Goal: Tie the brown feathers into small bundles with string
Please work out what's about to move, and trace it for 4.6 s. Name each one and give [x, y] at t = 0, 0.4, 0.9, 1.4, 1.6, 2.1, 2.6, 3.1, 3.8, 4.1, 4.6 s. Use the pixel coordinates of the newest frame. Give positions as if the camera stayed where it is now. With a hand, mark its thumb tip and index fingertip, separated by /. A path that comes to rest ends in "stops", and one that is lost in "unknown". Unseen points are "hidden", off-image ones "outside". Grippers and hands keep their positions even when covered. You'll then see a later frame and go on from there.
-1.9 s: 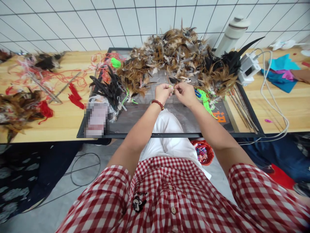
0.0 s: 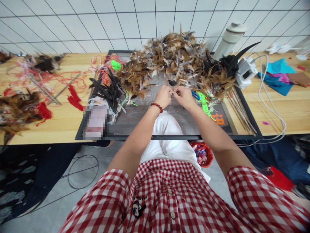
brown feather bundle with green string: [173, 89] [174, 88] [173, 88] [174, 86] [174, 85] [174, 85] [176, 84] [178, 82] [178, 83] [177, 82] [167, 73]
left hand: [169, 93]/[172, 95] [169, 93]/[171, 94] [170, 92]/[171, 92] [172, 92]/[172, 91] [172, 92]/[173, 93] [171, 91]/[173, 92] [171, 90]/[170, 89] [168, 87]/[167, 88] [173, 86]/[169, 88] [172, 90]/[168, 88] [160, 81]/[159, 81]
right hand: [174, 94]/[174, 96] [173, 93]/[173, 95] [172, 91]/[175, 95] [170, 89]/[174, 93] [171, 88]/[174, 93] [172, 90]/[173, 93] [174, 91]/[173, 92] [175, 91]/[174, 93] [175, 92]/[175, 93] [171, 92]/[172, 93] [176, 85]/[175, 87]

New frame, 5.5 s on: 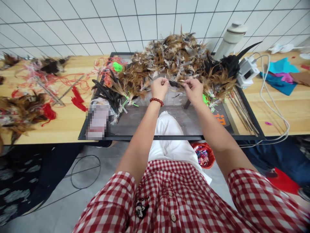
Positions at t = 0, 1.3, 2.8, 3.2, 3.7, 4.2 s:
bunch of loose brown feathers: [180, 83] [171, 83] [173, 81] [162, 77] [165, 78] [174, 86]
left hand: [168, 83]/[167, 82] [173, 86]/[172, 87] [178, 87]/[174, 90] [169, 79]/[166, 84] [171, 81]/[167, 86] [177, 91]/[173, 92]
right hand: [183, 82]/[182, 84] [177, 80]/[176, 84] [174, 82]/[175, 86] [175, 84]/[178, 87] [179, 86]/[175, 85] [176, 88]/[174, 88]

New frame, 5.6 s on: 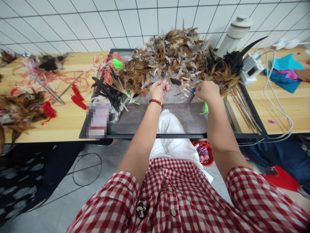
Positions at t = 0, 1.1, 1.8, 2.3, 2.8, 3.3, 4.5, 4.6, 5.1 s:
bunch of loose brown feathers: [164, 75] [164, 75] [164, 76] [164, 76] [164, 75] [163, 76] [174, 82] [174, 82] [175, 79]
left hand: [166, 81]/[163, 82] [167, 79]/[164, 82] [166, 81]/[163, 82] [166, 81]/[163, 82] [165, 81]/[163, 82] [165, 80]/[163, 82] [176, 84]/[173, 85] [177, 85]/[174, 86] [180, 86]/[176, 88]
right hand: [195, 93]/[197, 93] [199, 81]/[197, 81] [213, 91]/[209, 91] [208, 85]/[205, 86] [212, 101]/[209, 97] [221, 80]/[218, 82] [173, 72]/[173, 80] [173, 72]/[173, 80] [174, 74]/[177, 82]

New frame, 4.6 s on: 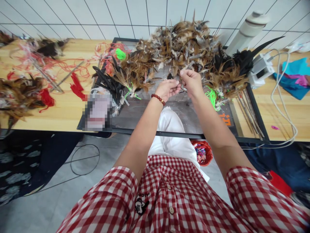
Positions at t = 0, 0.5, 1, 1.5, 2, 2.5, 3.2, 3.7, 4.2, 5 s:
bunch of loose brown feathers: [179, 78] [180, 75] [180, 75] [179, 74] [171, 70] [172, 70] [179, 76] [177, 73] [176, 71] [180, 80]
left hand: [181, 82]/[178, 83] [184, 83]/[180, 84] [179, 77]/[178, 77] [179, 76]/[179, 76] [173, 71]/[172, 73] [174, 72]/[172, 75] [183, 79]/[180, 81] [180, 78]/[177, 80] [179, 75]/[175, 79] [184, 84]/[180, 85]
right hand: [178, 67]/[178, 76] [179, 70]/[181, 78] [180, 70]/[184, 78] [178, 73]/[182, 80] [182, 84]/[185, 86] [186, 92]/[190, 92] [177, 76]/[181, 79] [183, 76]/[187, 75] [192, 78]/[189, 78] [183, 81]/[180, 83]

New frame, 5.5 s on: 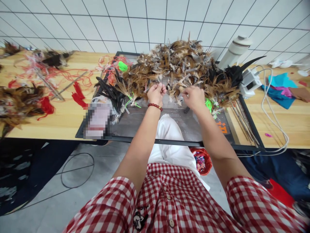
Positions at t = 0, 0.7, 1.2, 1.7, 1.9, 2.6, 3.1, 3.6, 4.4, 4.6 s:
bunch of loose brown feathers: [160, 79] [177, 87] [179, 88] [177, 90] [176, 88] [184, 88] [199, 75] [190, 80] [189, 81] [188, 82]
left hand: [163, 81]/[161, 85] [178, 88]/[175, 91] [178, 92]/[177, 91] [176, 89]/[175, 90] [174, 89]/[173, 89] [185, 95]/[182, 97] [184, 100]/[182, 101] [183, 92]/[181, 94] [131, 171]/[128, 168] [152, 137]/[152, 141]
right hand: [184, 94]/[183, 95] [180, 85]/[184, 90] [177, 92]/[179, 94] [175, 96]/[174, 94] [177, 93]/[177, 90] [177, 89]/[184, 94] [189, 78]/[194, 88] [186, 79]/[191, 90] [185, 81]/[188, 91] [183, 84]/[186, 92]

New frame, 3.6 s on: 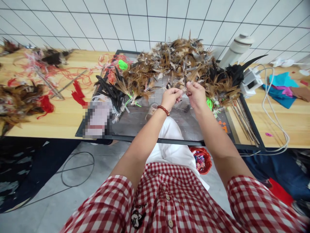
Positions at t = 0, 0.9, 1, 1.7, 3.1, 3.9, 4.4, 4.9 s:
bunch of loose brown feathers: [190, 79] [190, 80] [189, 81] [180, 88] [186, 87] stops
left hand: [183, 91]/[182, 93] [131, 170]/[128, 167] [152, 137]/[152, 140] [176, 98]/[177, 98] [137, 166]/[137, 169] [137, 176]/[139, 171] unknown
right hand: [186, 78]/[191, 89] [185, 80]/[189, 91] [183, 83]/[186, 92] [176, 92]/[179, 97] [180, 89]/[183, 93] stops

